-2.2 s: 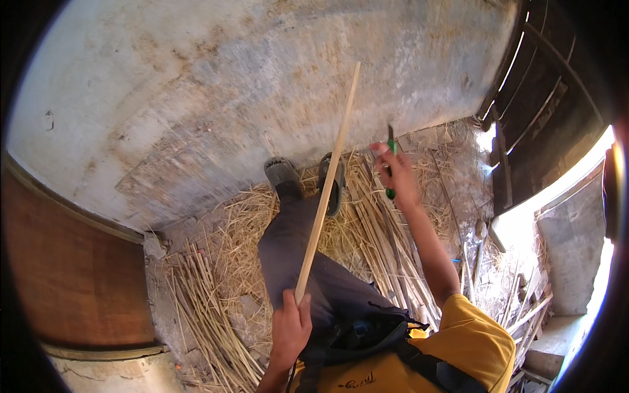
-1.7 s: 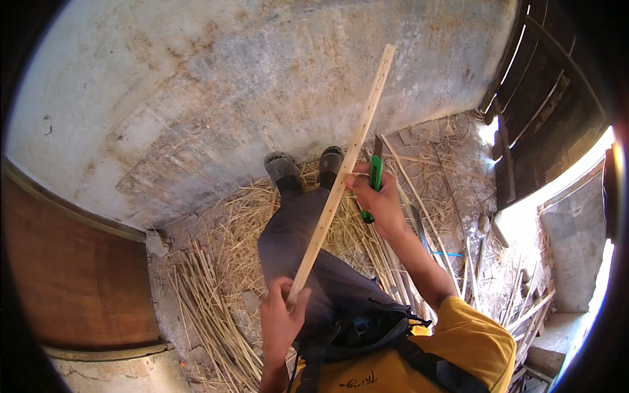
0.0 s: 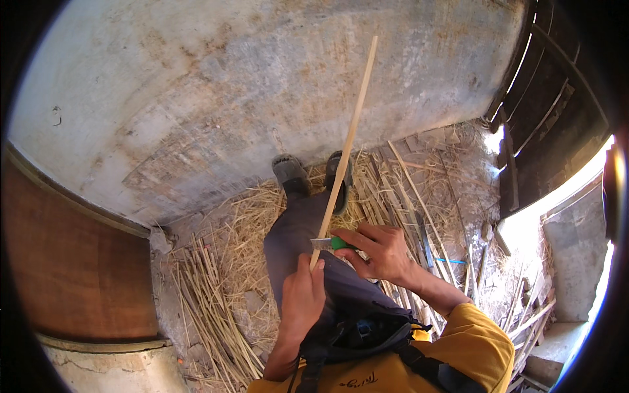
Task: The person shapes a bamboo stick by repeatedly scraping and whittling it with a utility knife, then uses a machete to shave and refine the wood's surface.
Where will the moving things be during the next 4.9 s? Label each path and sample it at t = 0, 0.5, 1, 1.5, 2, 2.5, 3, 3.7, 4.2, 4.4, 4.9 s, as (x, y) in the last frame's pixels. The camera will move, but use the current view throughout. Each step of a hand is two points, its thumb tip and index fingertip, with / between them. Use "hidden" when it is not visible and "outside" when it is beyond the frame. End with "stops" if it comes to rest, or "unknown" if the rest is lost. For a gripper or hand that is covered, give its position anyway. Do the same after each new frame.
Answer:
bamboo stick: (343, 165) (339, 166) (339, 203) (336, 201) (349, 221) (330, 223) (339, 226) (341, 180) (339, 175) (338, 174) (330, 179)
green utility knife: (340, 244) (338, 241) (382, 150) (375, 158) (407, 113) (385, 154) (395, 159) (352, 235) (340, 247) (341, 245) (335, 243)
left hand: (318, 262)/(314, 268) (316, 266)/(311, 269) (318, 289)/(312, 294) (308, 290)/(305, 295) (307, 307)/(304, 311) (297, 292)/(306, 316) (299, 288)/(319, 282) (321, 263)/(323, 271) (322, 260)/(317, 259) (324, 260)/(318, 261) (317, 262)/(314, 261)
right hand: (338, 254)/(335, 233) (337, 251)/(333, 230) (377, 152)/(380, 142) (371, 162)/(373, 150) (398, 113)/(398, 115) (370, 148)/(359, 139) (367, 159)/(358, 147) (345, 245)/(348, 223) (335, 259)/(335, 237) (336, 256)/(336, 234) (331, 256)/(332, 232)

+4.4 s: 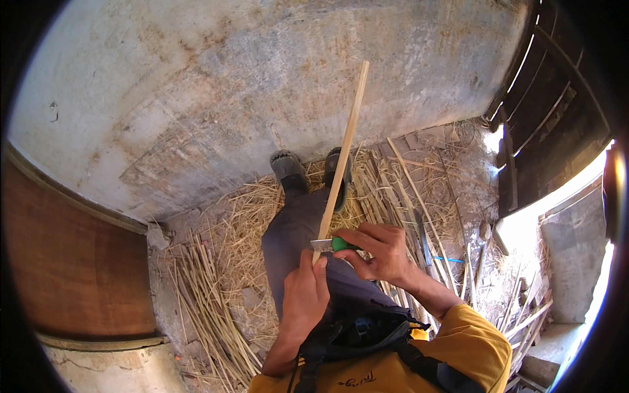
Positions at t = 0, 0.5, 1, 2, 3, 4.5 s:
bamboo stick: (339, 172) (330, 176) (315, 178) (304, 188) (300, 187) (299, 189)
green utility knife: (341, 244) (335, 242) (328, 230) (320, 237) (317, 233) (354, 237)
left hand: (323, 259)/(317, 259) (316, 261)/(313, 260) (309, 262)/(305, 264) (303, 269)/(302, 272) (302, 265)/(296, 268) (296, 248)/(303, 262)
right hand: (336, 255)/(337, 233) (331, 254)/(332, 231) (325, 242)/(325, 218) (317, 248)/(316, 225) (316, 244)/(314, 220) (352, 238)/(350, 229)

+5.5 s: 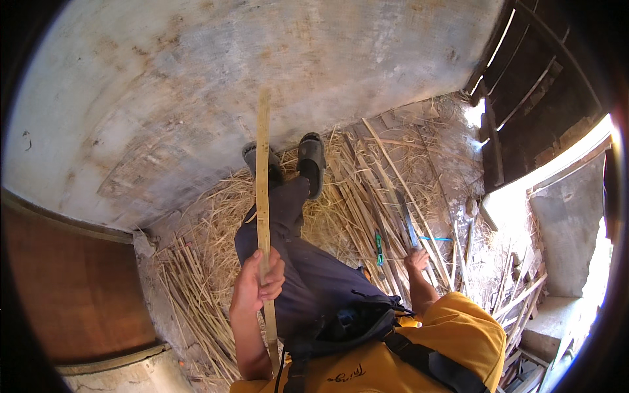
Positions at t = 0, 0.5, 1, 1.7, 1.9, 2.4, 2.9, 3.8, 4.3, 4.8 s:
bamboo stick: (262, 216) (275, 211) (270, 183) (294, 168) (292, 167) (289, 169) (295, 200) (263, 220) (270, 215) (266, 210)
green utility knife: (379, 250) (379, 250) (379, 250) (379, 250) (379, 250) (379, 250) (379, 250) (379, 250) (378, 248) (374, 237)
machete: (409, 226) (408, 222) (415, 208) (257, 228) (252, 217) (245, 210) (323, 79) (413, 219) (402, 225) (402, 225)
left hand: (257, 247)/(271, 264) (276, 252)/(284, 259) (275, 250)/(276, 250) (294, 243)/(293, 240) (294, 244)/(293, 244) (293, 249)/(289, 251) (288, 271)/(286, 272) (264, 268)/(281, 276) (265, 272)/(284, 283) (258, 271)/(283, 282)
right hand: (407, 255)/(420, 251) (409, 249)/(422, 252) (417, 225)/(412, 237) (327, 242)/(338, 218) (322, 239)/(336, 215) (320, 224)/(334, 199) (359, 133)/(373, 128) (410, 246)/(420, 243) (370, 250)/(383, 243) (371, 245)/(376, 242)

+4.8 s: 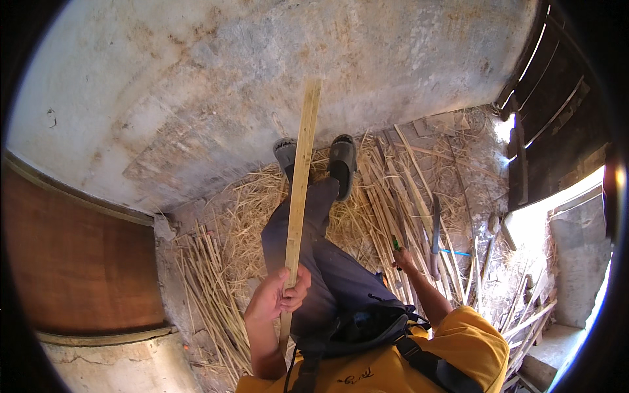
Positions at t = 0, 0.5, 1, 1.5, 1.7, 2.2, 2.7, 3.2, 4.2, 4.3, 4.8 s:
bamboo stick: (297, 208) (312, 199) (331, 184) (333, 190) (324, 199) (328, 199) (336, 202) (334, 217) (333, 218) (334, 217) (332, 201)
green utility knife: (396, 245) (385, 219) (306, 288) (290, 288) (323, 234) (324, 238) (338, 235) (381, 160) (373, 170) (374, 170) (348, 230)
left hand: (282, 268)/(305, 280) (294, 258)/(309, 277) (316, 275)/(323, 269) (320, 272)/(319, 268) (317, 275)/(315, 273) (317, 277)/(315, 276) (321, 279)/(318, 281) (322, 287)/(320, 281) (312, 284)/(309, 283) (309, 285)/(307, 285) (305, 282)/(311, 284)
right hand: (392, 253)/(397, 250) (383, 217)/(381, 207) (341, 263)/(333, 234) (348, 249)/(342, 220) (363, 213)/(362, 186) (361, 218)/(359, 192) (355, 221)/(355, 192) (391, 148)/(396, 132) (351, 173)/(345, 164) (353, 173)/(348, 164) (371, 212)/(362, 194)

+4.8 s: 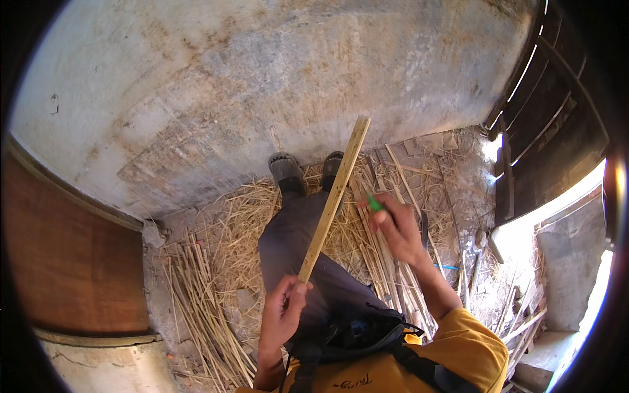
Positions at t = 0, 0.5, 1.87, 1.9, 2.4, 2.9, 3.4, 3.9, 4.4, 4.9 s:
bamboo stick: (330, 209) (333, 200) (320, 217) (320, 216) (327, 214) (331, 218) (303, 227) (315, 220) (303, 221) (324, 197)
green utility knife: (374, 202) (339, 258) (351, 219) (352, 219) (353, 217) (371, 188) (398, 150) (387, 166) (401, 194) (395, 211)
left hand: (303, 286)/(309, 289) (308, 283)/(313, 284) (303, 289)/(306, 293) (303, 289)/(306, 293) (307, 289)/(310, 293) (309, 293)/(312, 296) (290, 298)/(295, 302) (295, 287)/(303, 296) (281, 285)/(298, 306) (294, 259)/(293, 268)
right hand: (369, 218)/(360, 202) (337, 271)/(334, 246) (347, 231)/(347, 209) (347, 231)/(347, 209) (346, 232)/(347, 209) (358, 203)/(359, 183) (394, 148)/(400, 147) (378, 175)/(377, 149) (391, 200)/(409, 184) (393, 217)/(401, 210)

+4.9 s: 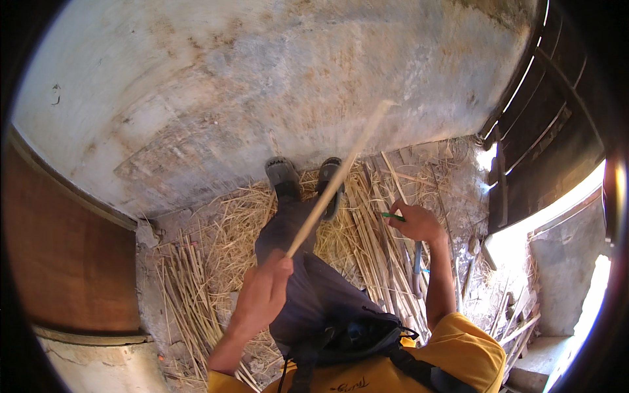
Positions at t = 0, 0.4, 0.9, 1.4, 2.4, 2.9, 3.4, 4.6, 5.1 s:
bamboo stick: (324, 199) (345, 276) (389, 332) (411, 236) (376, 202) (359, 196) (355, 199) (347, 200) (339, 224)
green utility knife: (391, 216) (387, 224) (379, 229) (416, 260) (419, 203) (361, 245) (357, 249) (351, 248) (387, 190)
left hand: (294, 259)/(292, 269) (476, 277)/(462, 260) (517, 301)/(515, 278) (406, 263)/(379, 243) (339, 264)/(328, 264) (328, 266)/(329, 270) (326, 268)/(327, 268) (323, 275)/(321, 276) (316, 290)/(313, 289)
right hand: (389, 222)/(396, 215) (383, 228)/(391, 223) (379, 236)/(384, 229) (381, 222)/(386, 215) (387, 208)/(390, 193) (354, 258)/(357, 235) (354, 263)/(354, 235) (354, 250)/(354, 227) (380, 197)/(383, 178)

